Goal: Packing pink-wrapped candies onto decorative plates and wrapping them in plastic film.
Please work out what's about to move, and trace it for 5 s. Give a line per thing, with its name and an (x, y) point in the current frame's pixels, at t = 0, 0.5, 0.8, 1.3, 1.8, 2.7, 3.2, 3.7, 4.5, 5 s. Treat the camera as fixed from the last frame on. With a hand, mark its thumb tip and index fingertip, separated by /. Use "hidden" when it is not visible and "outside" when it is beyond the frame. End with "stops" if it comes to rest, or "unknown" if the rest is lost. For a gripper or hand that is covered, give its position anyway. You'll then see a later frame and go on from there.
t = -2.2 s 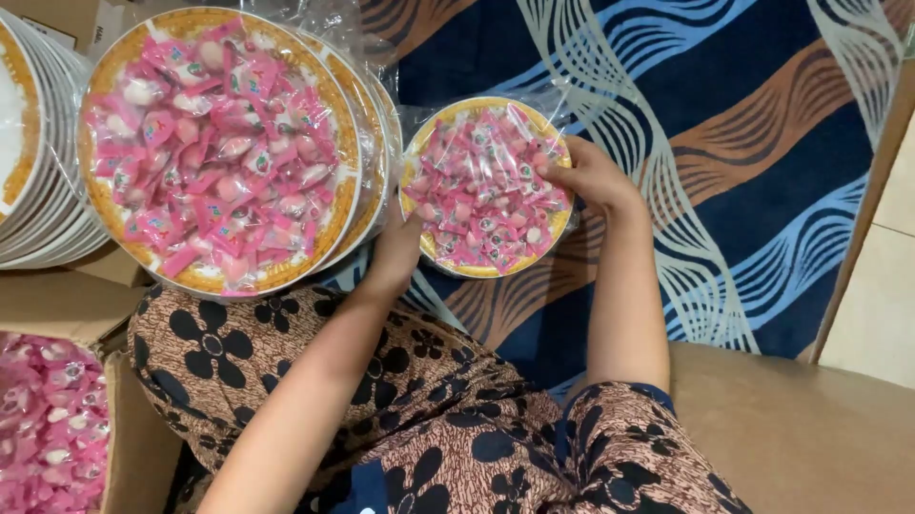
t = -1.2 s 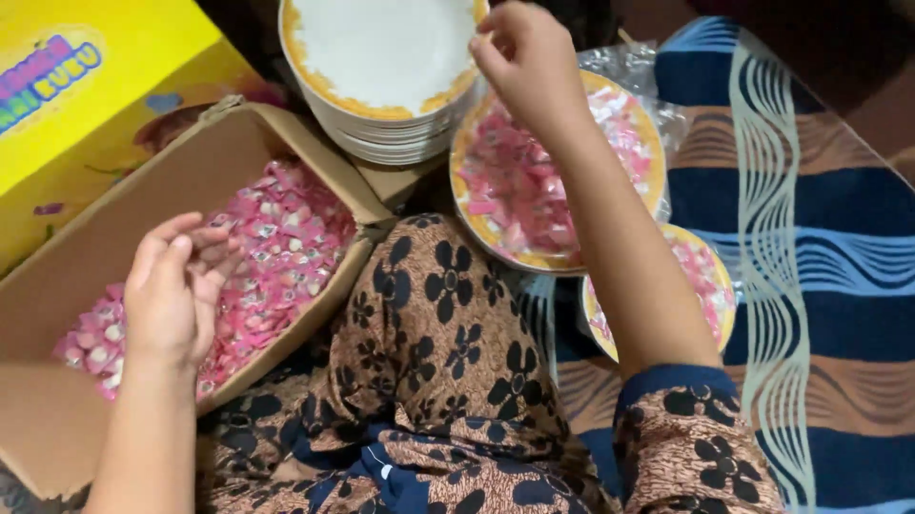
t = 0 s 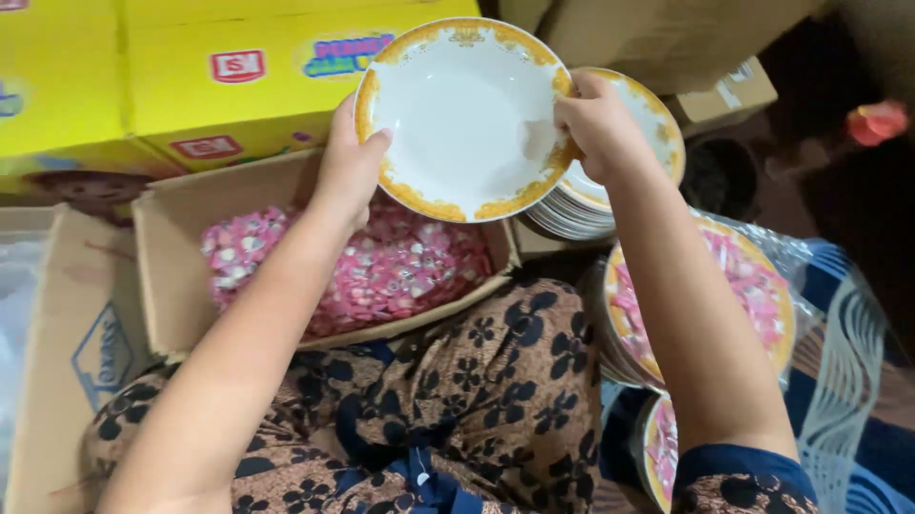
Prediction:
white plate with gold rim: (466, 120) (284, 74) (279, 71) (279, 71) (279, 71) (279, 71) (279, 71) (274, 69) (344, 275) (297, 227)
clear plastic bag: (14, 328) (14, 328) (14, 328) (14, 328) (40, 335) outside (66, 90) (159, 32) (200, 55) (166, 55)
left hand: (385, 131)/(366, 91) (189, 99)/(178, 82) (192, 150)/(172, 124) (49, 316)/(44, 302) (84, 309)/(91, 295) (210, 253)/(129, 209) (234, 205)/(172, 162) (155, 149)/(149, 134) (159, 145)/(174, 157) (184, 175)/(185, 169)
right hand: (567, 125)/(558, 106) (368, 70)/(386, 29) (379, 47)/outside (50, 258)/(28, 250) (93, 248)/(102, 244) (168, 130)/(180, 143) (261, 216)/(257, 227) (331, 113)/(366, 97) (414, 225)/(411, 188) (379, 182)/(371, 130)

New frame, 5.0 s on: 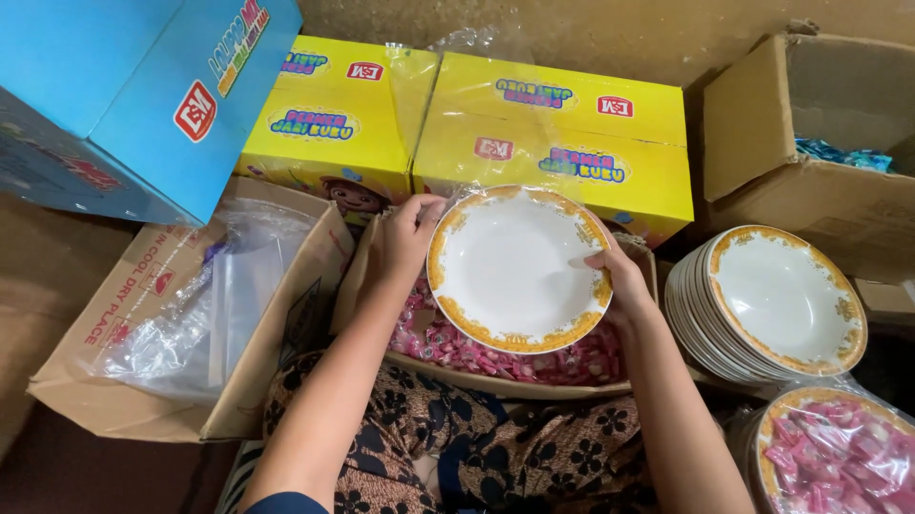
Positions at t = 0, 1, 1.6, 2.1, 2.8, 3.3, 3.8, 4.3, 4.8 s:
white plate with gold rim: (520, 268) (538, 172) (531, 153) (531, 153) (531, 153) (538, 170) stops
clear plastic bag: (479, 128) (514, 153) (517, 129) (531, 141) (531, 150) (534, 162) (535, 161) (528, 170) (536, 172)
left hand: (441, 205)/(441, 202) (503, 257)/(490, 233) (502, 209)/(505, 209) (477, 221)/(481, 218) (497, 232)/(499, 212) (446, 188)/(461, 201) (478, 226)/(485, 218) (464, 221)/(448, 208) (484, 204)/(449, 185)
right hand: (583, 255)/(579, 214) (583, 217)/(609, 202) (537, 221)/(534, 224) (518, 244)/(564, 228) (572, 226)/(571, 214) (627, 200)/(608, 206) (592, 235)/(624, 223) (603, 230)/(604, 217) (607, 226)/(635, 207)

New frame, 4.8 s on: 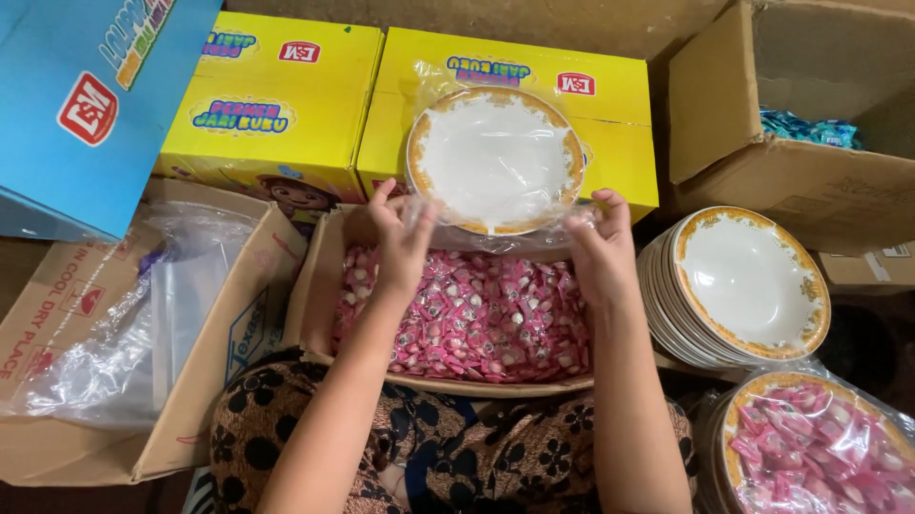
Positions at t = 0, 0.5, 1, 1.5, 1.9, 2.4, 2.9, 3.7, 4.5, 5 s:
white plate with gold rim: (495, 160) (495, 160) (496, 186) (507, 151) (510, 160) (505, 160) (487, 142) stops
clear plastic bag: (495, 160) (496, 161) (496, 189) (504, 151) (510, 164) (505, 164) (497, 147) (482, 147) stops
left hand: (434, 202)/(396, 181) (423, 222)/(427, 217) (409, 215)/(401, 202) (444, 200)/(409, 180) (425, 202)/(426, 200) (419, 186)/(394, 159) (500, 137)/(505, 127) (455, 353)/(457, 341) (453, 290)/(448, 285) (445, 304)/(457, 282)
right hand: (566, 222)/(595, 199) (567, 244)/(582, 222) (574, 228)/(575, 204) (564, 218)/(593, 199) (599, 210)/(598, 208) (583, 213)/(584, 202) (586, 212)/(599, 183) (493, 382)/(486, 343) (506, 304)/(500, 286) (505, 250)/(503, 239)

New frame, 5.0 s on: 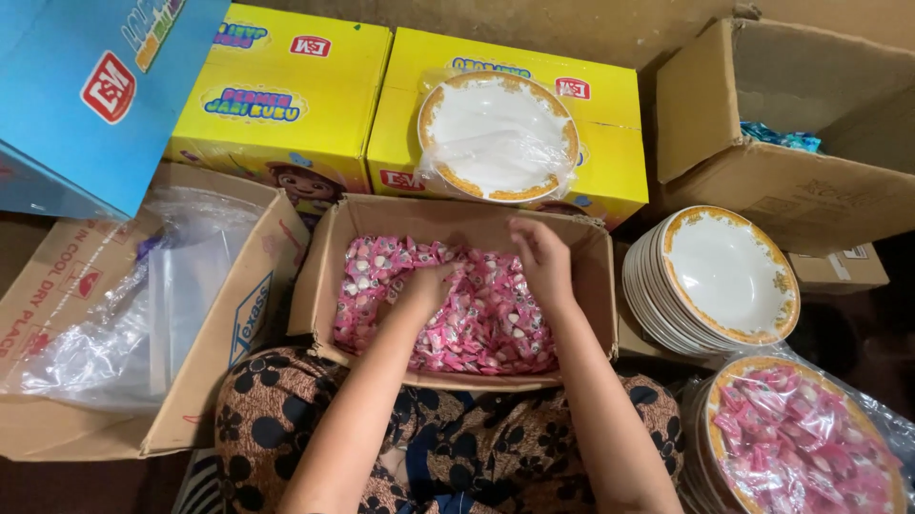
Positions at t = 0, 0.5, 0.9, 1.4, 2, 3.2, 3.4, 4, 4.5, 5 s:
handful of pink candies: (520, 240) (496, 163) (482, 147) (482, 147) (482, 147) hidden hidden hidden hidden hidden
handful of pink candies: hidden hidden (444, 268) (433, 258) (450, 203) (496, 169) stops
left hand: (449, 290)/(460, 269) (452, 284)/(462, 267) (458, 273)/(456, 252) (448, 275)/(451, 256) (459, 208)/(458, 184) (456, 329)/(455, 314) (455, 290)/(455, 288) (445, 277)/(445, 268) (435, 264)/(426, 255) (432, 262)/(425, 252)
right hand: (510, 237)/(508, 226) (497, 189)/(487, 159) (473, 210)/(480, 171) (493, 371)/(492, 341) (488, 323)/(483, 312) (478, 345)/(468, 330) (480, 316)/(472, 305) (478, 360)/(468, 353) (497, 378)/(481, 360) (486, 322)/(472, 309)

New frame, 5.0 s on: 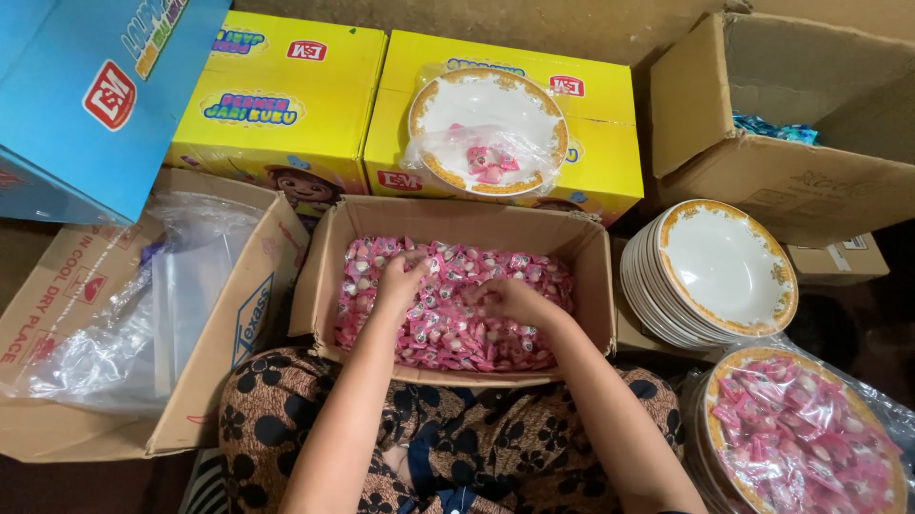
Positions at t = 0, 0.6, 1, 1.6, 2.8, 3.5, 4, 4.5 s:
handful of pink candies: (479, 297) (492, 174) (489, 167) (489, 167) hidden hidden hidden hidden
handful of pink candies: (422, 267) (427, 264) (423, 257) (454, 246) (484, 162) (484, 162) hidden hidden
handful of pink candies: hidden hidden hidden hidden hidden (470, 310) (482, 159) (492, 162)
handful of pink candies: hidden hidden hidden hidden hidden (438, 278) (429, 278) (421, 265)
left hand: (430, 261)/(423, 252) (426, 256)/(424, 249) (435, 263)/(428, 248) (460, 248)/(460, 234) (448, 324)/(440, 302) (446, 290)/(452, 270) (422, 262)/(429, 256) (425, 270)/(421, 249)
right hand: (485, 319)/(471, 307) (485, 181)/(489, 165) (460, 364)/(451, 318) (440, 329)/(453, 329) (458, 373)/(452, 343) (468, 331)/(463, 325) (497, 179)/(476, 165) (492, 311)/(496, 277)

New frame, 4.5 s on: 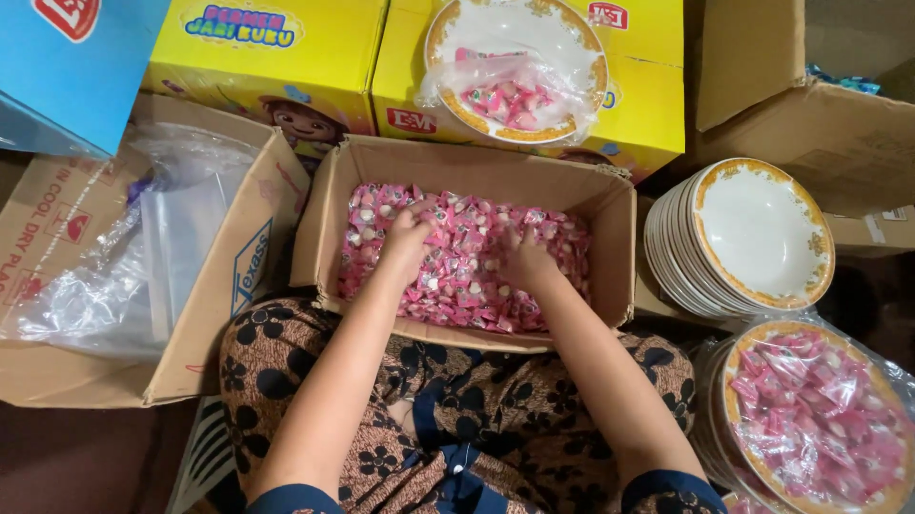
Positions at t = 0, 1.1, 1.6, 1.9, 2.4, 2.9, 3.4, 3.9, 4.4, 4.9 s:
handful of pink candies: (427, 217) (505, 102) (501, 104) hidden hidden hidden hidden hidden hidden hidden
handful of pink candies: hidden hidden hidden (473, 287) (516, 159) (508, 96) (517, 98) (517, 98) hidden hidden
handful of pink candies: hidden hidden hidden hidden hidden hidden hidden (438, 232) (511, 124) (502, 98)
left hand: (434, 223)/(430, 200) (523, 117)/(533, 105) (420, 291)/(432, 263) (426, 272)/(425, 258) (436, 276)/(436, 282) (445, 287)/(440, 277) (439, 273)/(441, 266) (435, 255)/(445, 237) (529, 146)/(545, 134) (489, 210)/(498, 189)
right hand: (502, 269)/(508, 233) (501, 288)/(495, 296) (492, 306)/(487, 300) (477, 304)/(464, 303) (522, 170)/(518, 157) (482, 132)/(494, 92) (486, 238)/(486, 226) (473, 306)/(464, 292) (481, 290)/(483, 275) (490, 276)/(479, 269)

